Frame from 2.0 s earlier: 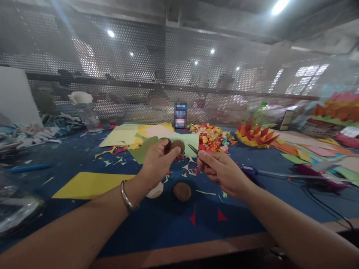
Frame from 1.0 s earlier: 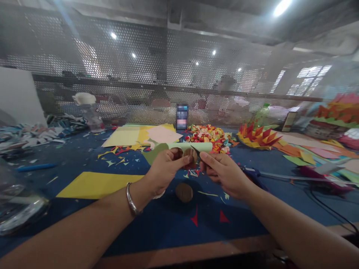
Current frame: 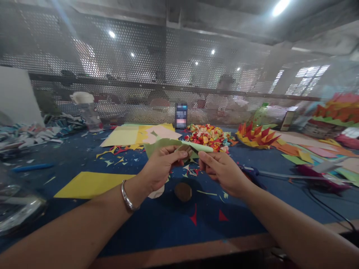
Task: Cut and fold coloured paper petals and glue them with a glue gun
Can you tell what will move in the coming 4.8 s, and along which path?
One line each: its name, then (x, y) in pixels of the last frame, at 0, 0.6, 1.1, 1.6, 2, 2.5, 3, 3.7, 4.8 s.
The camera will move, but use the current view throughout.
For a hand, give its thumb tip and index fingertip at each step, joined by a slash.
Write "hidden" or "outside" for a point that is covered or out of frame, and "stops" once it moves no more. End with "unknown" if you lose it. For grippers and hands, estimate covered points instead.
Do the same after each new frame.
light green paper sheet: (173, 143) (186, 157) (183, 152) (180, 148) (175, 145) stops
left hand: (190, 153)/(189, 154) (182, 153)/(183, 155) (184, 156)/(183, 162) (185, 158)/(185, 159) (185, 156)/(183, 154) (188, 157)/(184, 154) (189, 160)/(186, 158) (189, 158)/(187, 156) (188, 159)/(190, 157)

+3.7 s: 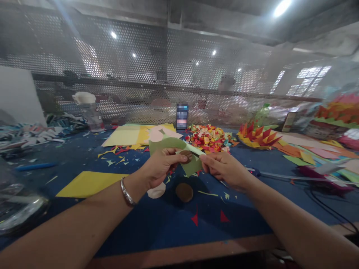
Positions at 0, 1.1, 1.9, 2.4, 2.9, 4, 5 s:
small brown cardboard disc: (186, 155) (186, 156) (186, 158) (187, 159) (187, 160) (187, 162) (184, 161)
left hand: (190, 158)/(189, 156) (190, 160)/(191, 157) (189, 162)/(191, 161) (188, 164)/(191, 163) (187, 165)/(191, 164) (186, 167)/(188, 171) (185, 164)/(188, 168)
right hand: (200, 155)/(207, 172) (199, 158)/(208, 172) (199, 159)/(207, 173) (198, 162)/(208, 174) (199, 161)/(207, 174) (197, 162)/(207, 175) (196, 163)/(204, 172)

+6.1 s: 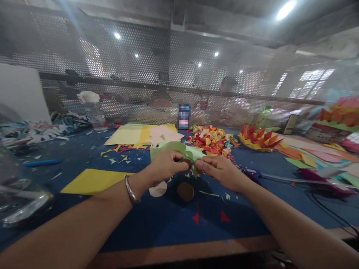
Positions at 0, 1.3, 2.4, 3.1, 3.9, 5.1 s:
light green paper sheet: (177, 148) (176, 148) (177, 148) (177, 148) (186, 153) (181, 183)
small scissors: (196, 162) (197, 164) (198, 165) (198, 163) (199, 155) (197, 157)
small brown cardboard disc: (187, 163) (188, 164) (188, 164) (187, 163) (179, 148) (190, 170)
left hand: (187, 167)/(183, 171) (188, 169)/(184, 172) (189, 169)/(188, 174) (189, 168)/(189, 173) (181, 153)/(183, 154) (193, 174)/(188, 180)
right hand: (196, 163)/(202, 175) (197, 163)/(207, 175) (198, 162)/(208, 176) (198, 161)/(208, 176) (201, 156)/(208, 170) (192, 170)/(195, 170)

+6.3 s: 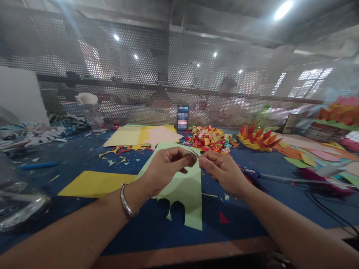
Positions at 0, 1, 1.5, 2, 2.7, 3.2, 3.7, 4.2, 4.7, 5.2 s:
right hand: (200, 159)/(200, 169) (200, 159)/(206, 170) (199, 160)/(206, 171) (200, 160)/(207, 173) stops

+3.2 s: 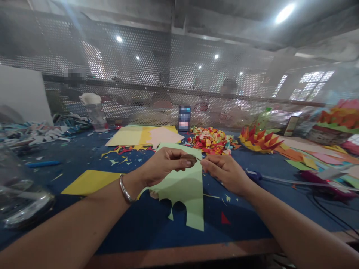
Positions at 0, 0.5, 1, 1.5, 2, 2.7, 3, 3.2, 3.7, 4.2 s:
light green paper sheet: (181, 185) (181, 185) (181, 185) (181, 185) (181, 185) (181, 185) (181, 185) (181, 185) (181, 185) (176, 179)
small scissors: (200, 160) (201, 160) (200, 160) (201, 160) (201, 160) (202, 157) (201, 157) (200, 158) (204, 158) (208, 162)
small brown cardboard disc: (189, 159) (189, 159) (190, 159) (191, 159) (191, 160) (194, 167) (191, 162) (193, 162) (196, 165) (189, 176)
light green paper circle: hidden hidden hidden hidden hidden hidden hidden hidden (203, 173) (208, 180)
left hand: (194, 165)/(197, 163) (194, 164)/(198, 164) (195, 165)/(197, 165) (195, 164)/(197, 164) (194, 165)/(197, 164) (201, 169)/(191, 165) (197, 166)/(189, 163) (200, 166)/(193, 169) (201, 166)/(197, 180) (164, 161)/(156, 153)
right hand: (202, 161)/(209, 174) (202, 161)/(209, 175) (202, 161)/(209, 174) (202, 160)/(209, 173) (202, 161)/(209, 175) (198, 164)/(203, 170) (198, 165)/(201, 169) (198, 167)/(200, 169) (202, 166)/(206, 170) (204, 166)/(213, 171)

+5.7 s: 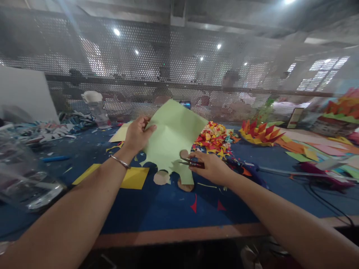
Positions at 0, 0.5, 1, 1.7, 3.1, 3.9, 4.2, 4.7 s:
light green paper sheet: (171, 140) (159, 127) (136, 121) (155, 138) stops
small scissors: (193, 163) (198, 157) (196, 163) (194, 173) (197, 176) stops
pale pink paper circle: (162, 178) (162, 178) (162, 178) (161, 178) (185, 157) (194, 155) stops
left hand: (157, 128)/(153, 123) (139, 120)/(136, 117) (153, 134)/(151, 129) (169, 178)/(169, 169) (188, 154)/(186, 149) (195, 155)/(198, 156) (196, 157)/(197, 156) (194, 157)/(195, 157)
right hand: (192, 168)/(188, 159) (194, 161)/(193, 156) (193, 167)/(193, 163) (192, 178)/(191, 173) (194, 164)/(191, 155) (197, 157)/(197, 160) stops

